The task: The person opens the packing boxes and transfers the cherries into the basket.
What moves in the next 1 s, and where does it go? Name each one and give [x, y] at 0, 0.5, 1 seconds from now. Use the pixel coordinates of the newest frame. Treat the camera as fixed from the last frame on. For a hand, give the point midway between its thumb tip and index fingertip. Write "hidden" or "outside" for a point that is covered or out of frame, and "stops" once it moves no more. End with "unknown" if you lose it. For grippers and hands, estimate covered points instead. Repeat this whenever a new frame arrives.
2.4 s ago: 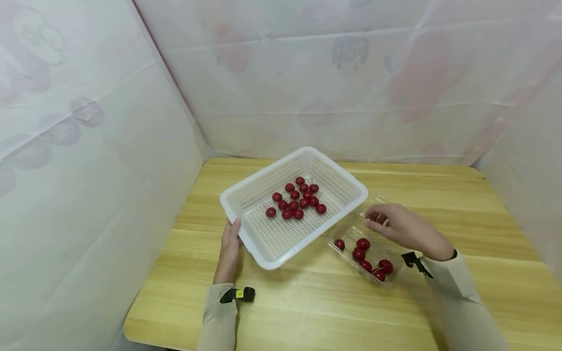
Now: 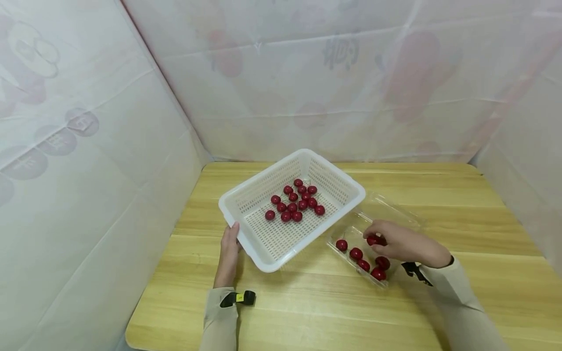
red cherry: [373, 240] [379, 211] hidden
right hand: [374, 246] [379, 215] unknown

